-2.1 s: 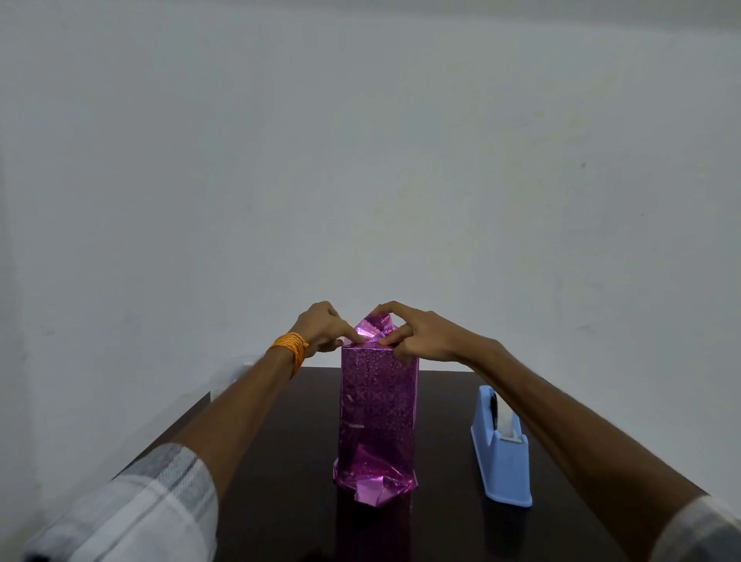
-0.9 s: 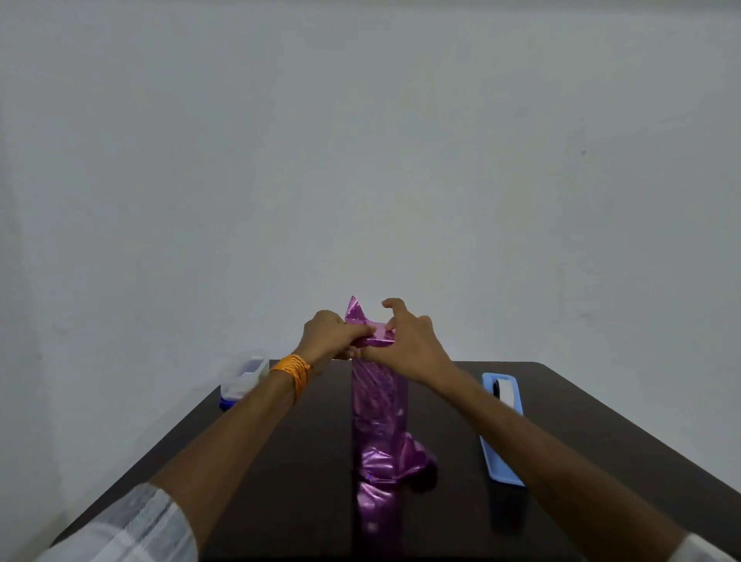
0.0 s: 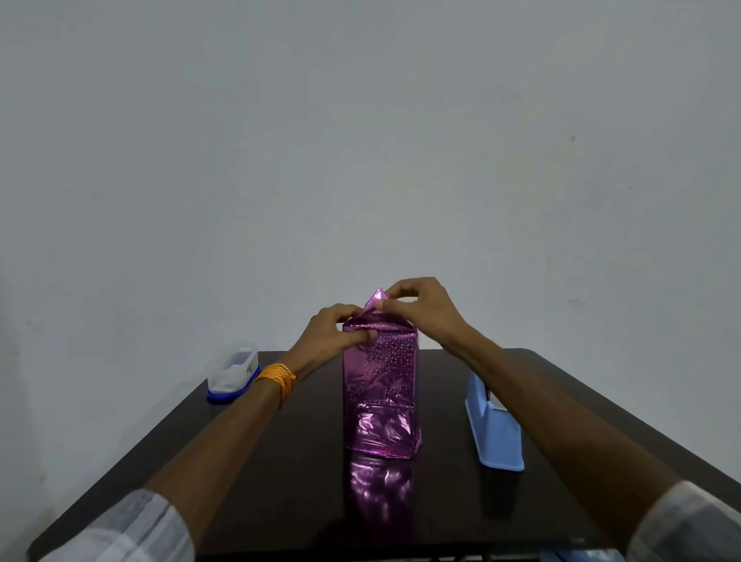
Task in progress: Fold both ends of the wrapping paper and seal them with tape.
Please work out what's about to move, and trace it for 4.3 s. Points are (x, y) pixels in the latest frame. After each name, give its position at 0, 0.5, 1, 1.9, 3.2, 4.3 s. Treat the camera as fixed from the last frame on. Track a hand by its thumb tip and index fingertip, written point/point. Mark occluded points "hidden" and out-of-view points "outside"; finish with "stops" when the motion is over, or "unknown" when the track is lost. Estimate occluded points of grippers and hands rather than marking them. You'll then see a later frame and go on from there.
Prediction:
left hand: (376, 331)/(373, 316) (371, 310)/(374, 319) (368, 315)/(380, 315) (367, 313)/(378, 317) (403, 357)/(381, 322) (398, 357)/(375, 323)
right hand: (376, 301)/(380, 303) (388, 298)/(389, 302) (385, 319)/(390, 309) (399, 324)/(406, 311) (398, 310)/(398, 319) (499, 406)/(509, 407)

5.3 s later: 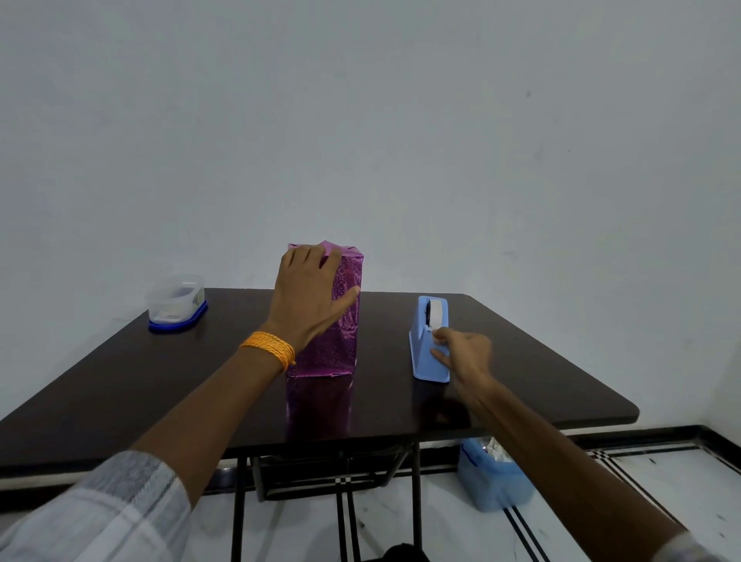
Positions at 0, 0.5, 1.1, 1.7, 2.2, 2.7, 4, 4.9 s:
piece of clear tape: hidden (443, 364) (365, 256) (341, 238) (336, 231) (327, 243) hidden hidden
left hand: (355, 285)/(332, 253) (354, 285)/(333, 252) (354, 285)/(334, 249) (352, 275)/(334, 253) (351, 276)/(334, 252) (351, 276)/(335, 249) (307, 221)/(296, 211) (309, 241)/(320, 237)
right hand: (433, 334)/(435, 340) (441, 357)/(445, 367) (366, 246)/(370, 254) (338, 228)/(337, 229) (331, 223)/(312, 172) (327, 243)/(304, 200) (331, 250)/(335, 258) (331, 248)/(337, 259)

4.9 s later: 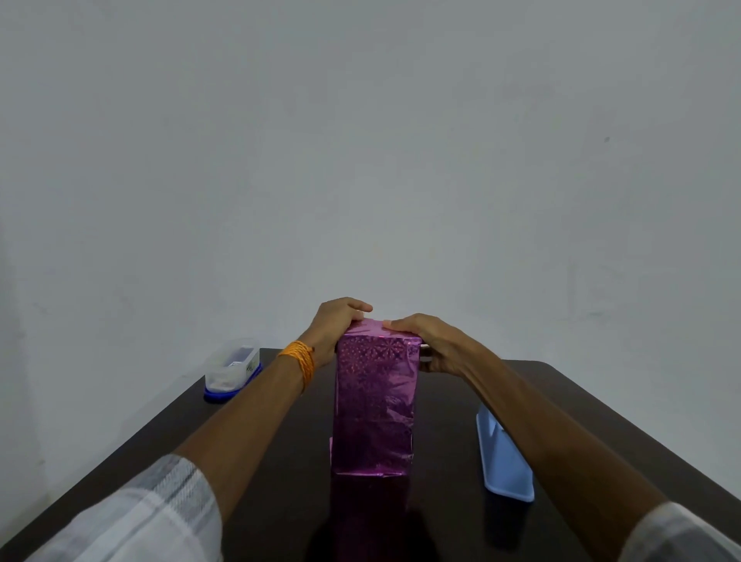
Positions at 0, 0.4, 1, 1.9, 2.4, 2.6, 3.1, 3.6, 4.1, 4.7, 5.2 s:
box wrapped in shiny purple paper: (375, 400) (375, 402) (376, 397) (367, 435) (373, 416) (375, 376) (376, 385) (376, 389) (376, 387) stops
left hand: (361, 315)/(372, 310) (381, 326)/(374, 331) (362, 364)/(349, 341) (339, 383)/(353, 416) (321, 353)/(343, 394) (313, 313)/(339, 349) (326, 330)/(337, 320) (444, 302)/(412, 307) (439, 289)/(413, 302) (433, 300)/(401, 313) (341, 277)/(343, 276)
right hand: (383, 324)/(390, 336) (382, 324)/(390, 338) (408, 305)/(401, 321) (392, 397)/(398, 426) (420, 358)/(401, 402) (437, 322)/(414, 351) (402, 367)/(414, 336) (391, 388)/(404, 344) (394, 386)/(406, 346) (393, 377)/(406, 340) (395, 378)/(408, 341)

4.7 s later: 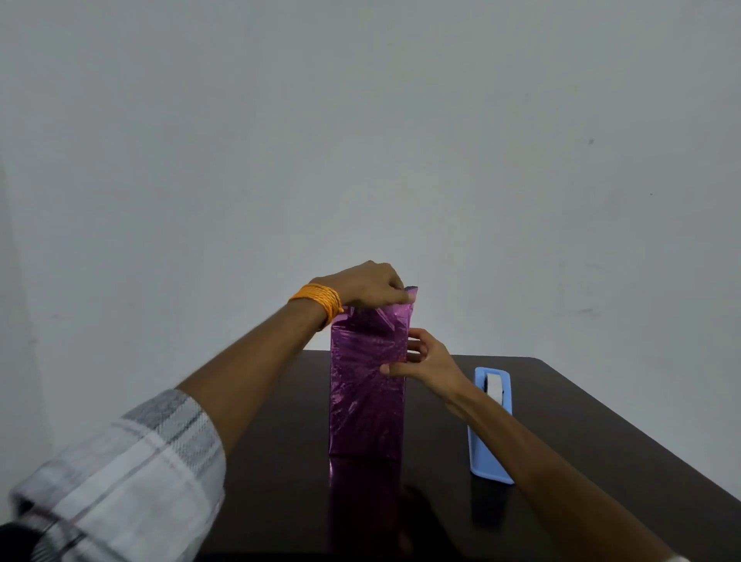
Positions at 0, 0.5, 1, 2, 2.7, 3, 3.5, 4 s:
piece of clear tape: hidden hidden hidden hidden hidden hidden (494, 429) (489, 400)
left hand: (418, 297)/(388, 310) (333, 277)/(335, 277) (355, 299)/(359, 291) (488, 439)/(476, 417) (494, 438)/(476, 425) (495, 437)/(477, 426) (488, 447)/(478, 429) (439, 375)/(455, 368)
right hand: (383, 370)/(396, 335) (384, 371)/(397, 337) (385, 370)/(395, 336) (508, 400)/(515, 425) (498, 392)/(500, 400) (495, 406)/(497, 413) (490, 430)/(496, 445) (490, 398)/(492, 400)

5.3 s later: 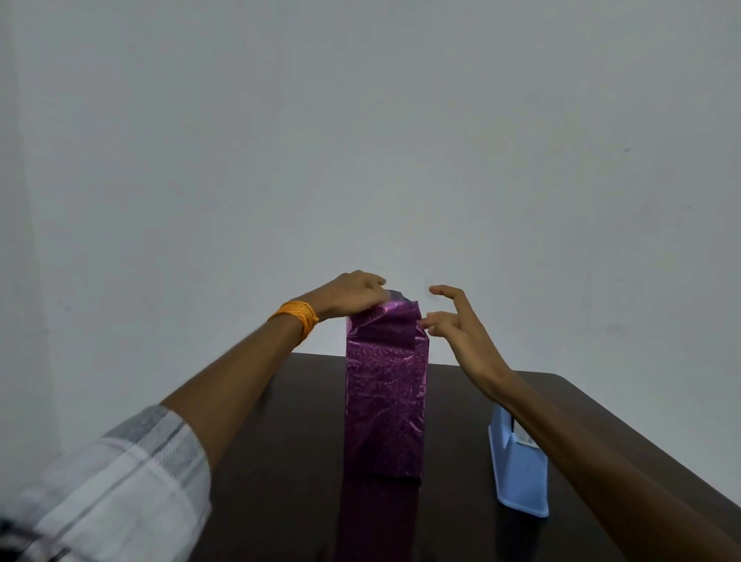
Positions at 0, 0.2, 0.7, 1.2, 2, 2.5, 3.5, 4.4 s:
piece of clear tape: (434, 295) (438, 300) (436, 299) (432, 295) (410, 282) (416, 270) (411, 285) (410, 287)
left hand: (388, 297)/(385, 312) (396, 306)/(402, 293) (405, 294)/(406, 294) (376, 281)/(369, 293) (401, 326)/(393, 322) (390, 338)/(390, 328) (407, 320)/(410, 315) (385, 338)/(387, 331)
right hand: (430, 323)/(428, 291) (438, 332)/(431, 295) (438, 333)/(429, 296) (426, 323)/(427, 290) (399, 333)/(405, 277) (398, 329)/(412, 267) (405, 334)/(407, 279) (405, 337)/(405, 282)

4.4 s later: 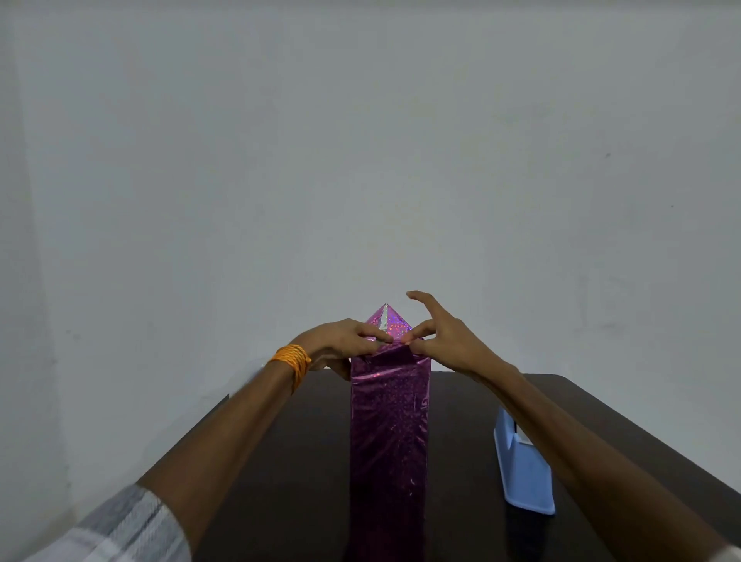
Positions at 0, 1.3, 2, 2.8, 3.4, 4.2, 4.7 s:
piece of clear tape: (411, 299) (422, 304) (408, 324) hidden hidden hidden hidden
left hand: (390, 349)/(391, 342) (401, 343)/(394, 339) (400, 344)/(393, 335) (400, 343)/(391, 335) (400, 345)/(393, 336) (383, 337)/(372, 303) (361, 291)/(370, 280)
right hand: (408, 347)/(405, 295) (416, 314)/(421, 301) (406, 325)/(391, 271) (397, 338)/(373, 299) (398, 330)/(411, 310) (404, 342)/(404, 328) (403, 339)/(411, 329)

